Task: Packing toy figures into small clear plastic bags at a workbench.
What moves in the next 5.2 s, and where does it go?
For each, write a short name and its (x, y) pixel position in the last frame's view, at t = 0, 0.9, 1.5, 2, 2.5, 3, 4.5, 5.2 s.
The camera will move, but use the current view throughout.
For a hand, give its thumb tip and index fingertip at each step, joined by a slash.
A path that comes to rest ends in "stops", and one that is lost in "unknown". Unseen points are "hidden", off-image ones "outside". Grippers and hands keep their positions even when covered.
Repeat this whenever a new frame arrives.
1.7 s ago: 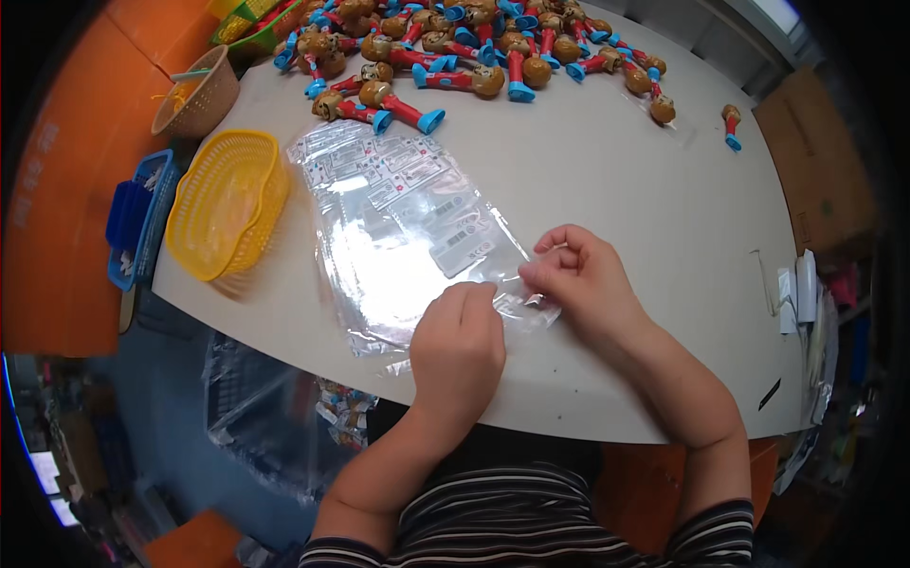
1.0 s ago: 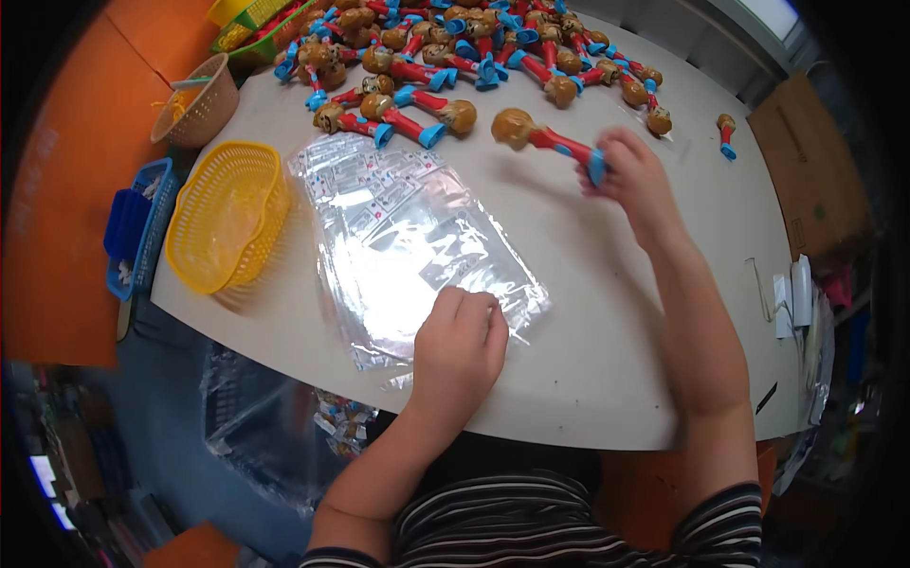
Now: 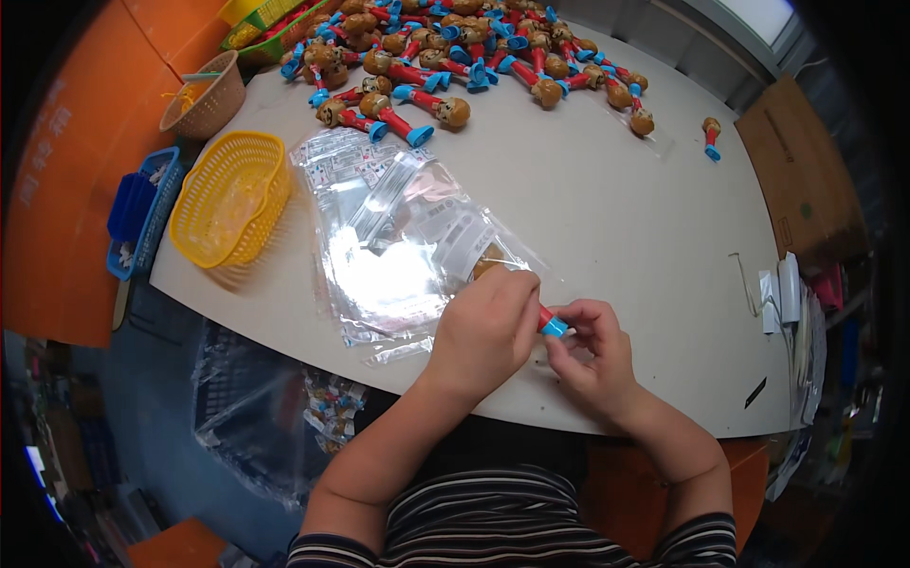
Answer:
red toy figure with brown head and blue base: (526, 297) (456, 276) (459, 276) (469, 271) (483, 259) (474, 258) (475, 284) (471, 293)
clear plastic bag with printed header and label: (455, 244) (450, 268) (457, 267) (464, 264) (490, 253) (477, 254) (474, 271) (471, 277)
left hand: (531, 296)/(533, 286) (522, 342)/(525, 330) (530, 359)/(528, 344) (525, 355)/(523, 347) (181, 228)/(191, 224) (380, 310)/(384, 281) (451, 371)/(462, 358) (445, 354)/(437, 356)
right hand: (555, 335)/(564, 304) (525, 321)/(533, 273) (539, 327)/(529, 337) (538, 324)/(530, 335) (547, 319)/(543, 327) (536, 322)/(532, 330) (519, 361)/(523, 353) (521, 333)/(527, 331)

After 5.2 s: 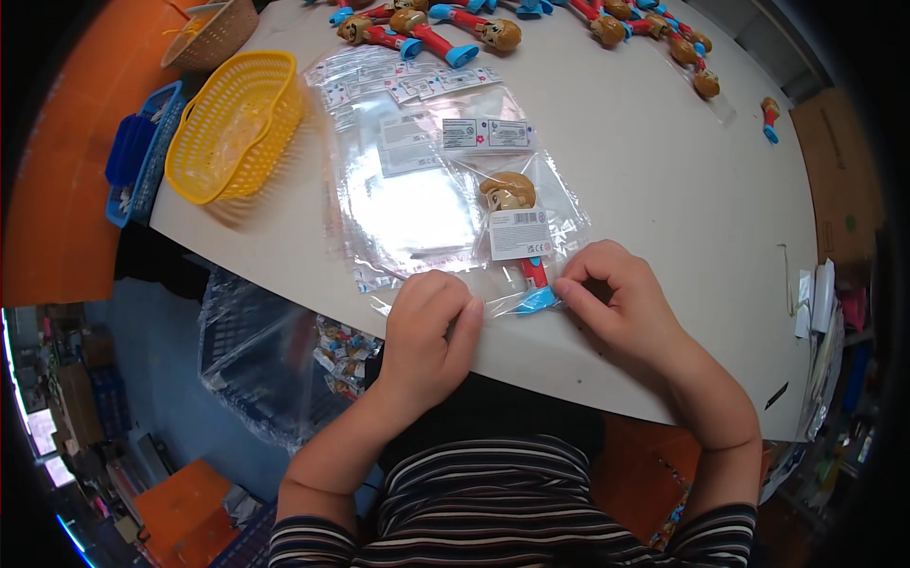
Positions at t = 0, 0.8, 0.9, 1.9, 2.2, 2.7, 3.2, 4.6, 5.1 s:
red toy figure with brown head and blue base: (522, 241) (525, 227) (524, 225) (513, 247) (512, 247) (512, 251) (518, 233) (291, 365) hidden
clear plastic bag with printed header and label: (515, 220) (521, 205) (520, 203) (487, 231) (490, 231) (491, 226) (512, 213) (284, 357) hidden
clear plastic bag with printed header and label: hidden hidden hidden (568, 160) (568, 160) (568, 160) (568, 160) (568, 160) (532, 141)
left hand: (478, 308)/(468, 310) (525, 204)/(432, 143) (524, 205)/(431, 146) (462, 176)/(458, 165) (460, 182)/(466, 168) (427, 180)/(463, 158) (441, 171)/(467, 153) (284, 363)/(269, 335) (385, 263)/(364, 226)
right hand: (565, 292)/(572, 290) (553, 300)/(559, 262) (552, 301)/(558, 261) (567, 299)/(565, 253) (596, 273)/(566, 253) (569, 291)/(541, 263) (553, 313)/(543, 253) (660, 185)/(661, 162) (615, 158)/(625, 155)

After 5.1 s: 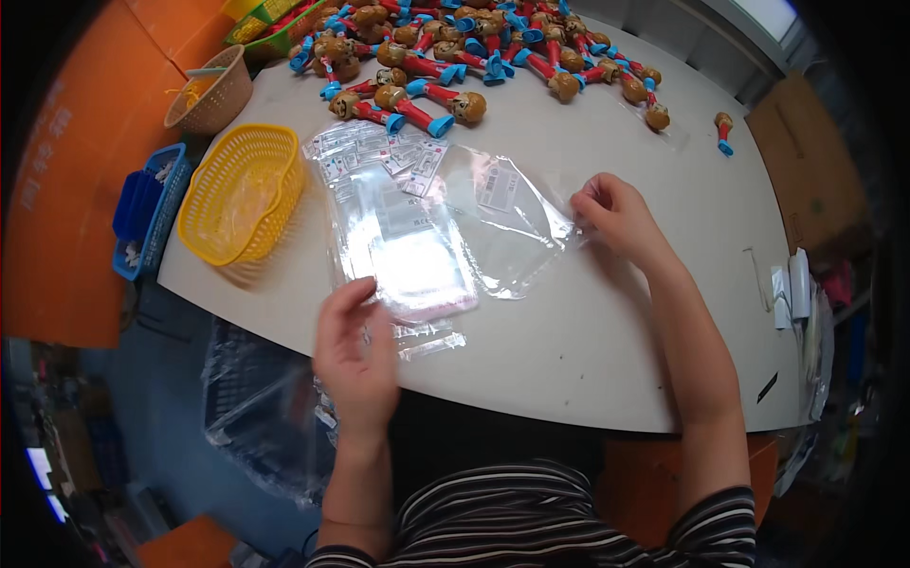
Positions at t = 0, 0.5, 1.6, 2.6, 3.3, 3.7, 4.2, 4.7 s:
red toy figure with brown head and blue base: (446, 98) (446, 98) (419, 120) (569, 288) (570, 294) (570, 296) (567, 296) (571, 279)
clear plastic bag with printed header and label: (500, 204) (482, 234) (463, 221) (459, 248) (467, 291) (447, 258) (448, 249) (507, 208)
left hand: (387, 316)/(368, 285) (538, 286)/(529, 254) (501, 295)/(505, 284) (500, 266)/(497, 264) (533, 277)/(529, 269) (528, 269)/(525, 260) (515, 267)/(510, 258) (525, 270)/(525, 261)
right hand: (577, 204)/(586, 200) (537, 262)/(550, 265) (467, 130)/(438, 112) (560, 306)/(567, 275) (565, 274)/(555, 290) (552, 295)/(557, 290) (564, 276)/(549, 268) (563, 265)/(562, 285)

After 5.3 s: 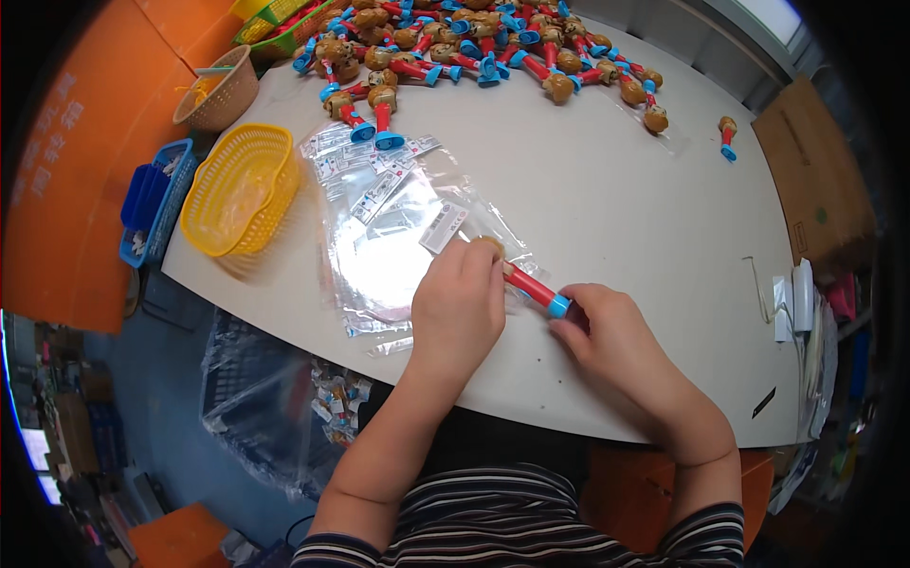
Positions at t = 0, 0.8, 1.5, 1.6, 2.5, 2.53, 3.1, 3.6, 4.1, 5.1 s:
red toy figure with brown head and blue base: (520, 278) (494, 256) (476, 263) (479, 264) (501, 251) (497, 251) (488, 254) (492, 267) (495, 285) (494, 285)
clear plastic bag with printed header and label: (446, 231) (482, 246) (473, 254) (475, 255) (500, 249) (498, 250) (487, 247) (491, 258) (494, 275) (494, 274)
left hand: (497, 267)/(495, 259) (543, 321)/(543, 310) (540, 350)/(538, 336) (541, 350)/(539, 338) (219, 196)/(222, 194) (221, 184)/(221, 181) (481, 333)/(498, 314) (466, 359)/(475, 342) (467, 368)/(470, 359) (470, 343)/(459, 344)
right hand: (559, 328)/(562, 295) (545, 293)/(566, 262) (543, 315)/(535, 331) (543, 319)/(536, 335) (554, 314)/(553, 327) (552, 315)/(551, 328) (567, 315)/(562, 288) (559, 340)/(552, 339) (552, 360)/(555, 358) (541, 352)/(552, 358)

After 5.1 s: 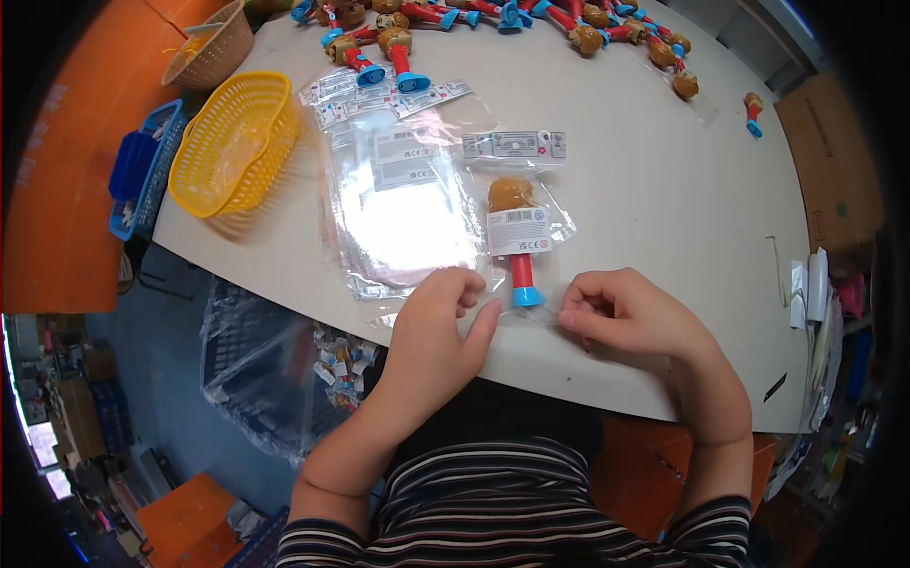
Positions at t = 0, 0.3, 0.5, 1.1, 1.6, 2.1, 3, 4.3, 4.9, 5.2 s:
red toy figure with brown head and blue base: (519, 241) (518, 240) (511, 238) (513, 261) (281, 365) hidden hidden hidden hidden hidden
red toy figure with brown head and blue base: (620, 34) (620, 34) (620, 34) (620, 34) (620, 34) (620, 34) (620, 34) (620, 34) (644, 93) (660, 127)
clear plastic bag with printed header and label: (519, 230) (517, 229) (513, 226) (515, 240) (274, 351) hidden hidden hidden hidden hidden
clear plastic bag with printed header: hidden hidden hidden hidden (506, 183) (533, 166) (519, 198) (517, 192) (522, 195) (527, 199)
left hand: (491, 306)/(479, 307) (480, 304)/(474, 295) (477, 296)/(469, 279) (519, 293)/(482, 242) (293, 375)/(272, 365) (354, 311)/(341, 290) (547, 280)/(551, 257) (543, 269)/(554, 255) (551, 272)/(556, 260) (553, 261)/(559, 255)
right hand: (568, 319)/(579, 325) (567, 309)/(574, 300) (565, 295)/(568, 279) (543, 303)/(536, 277) (566, 240)/(583, 218) (572, 229)/(598, 235) (594, 230)/(586, 219) (616, 137)/(617, 118) (655, 123)/(633, 105) (648, 148)/(675, 156)

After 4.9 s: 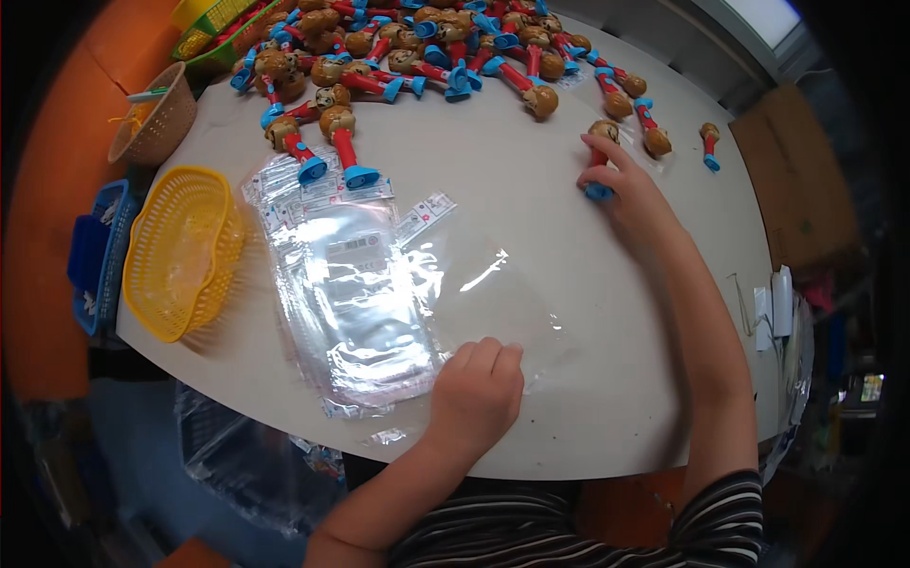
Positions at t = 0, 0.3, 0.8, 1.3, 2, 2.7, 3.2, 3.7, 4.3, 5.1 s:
red toy figure with brown head and blue base: (601, 159) (617, 195) (591, 380) (591, 365) (576, 390) (566, 373) (531, 366) (495, 348) (482, 363) (486, 356)
clear plastic bag with printed header: (479, 291) (485, 299) (478, 285) (459, 290) (498, 277) (509, 322) (500, 332) (488, 334) (479, 341) (483, 340)
left hand: (513, 365)/(518, 356) (515, 356)/(520, 353) (527, 343)/(525, 339) (538, 340)/(534, 337) (569, 360)/(573, 349) (558, 384)/(561, 376) (562, 407)/(566, 397) (555, 416)/(558, 404) (544, 441)/(553, 426) (491, 449)/(484, 448)
right hand: (612, 183)/(589, 169) (606, 214)/(633, 215) (614, 389)/(600, 404) (601, 379)/(591, 382) (583, 384)/(565, 390) (576, 405)/(592, 374) (582, 394)/(596, 375) (562, 385)/(558, 356) (557, 406)/(538, 411) (557, 391)/(540, 403)

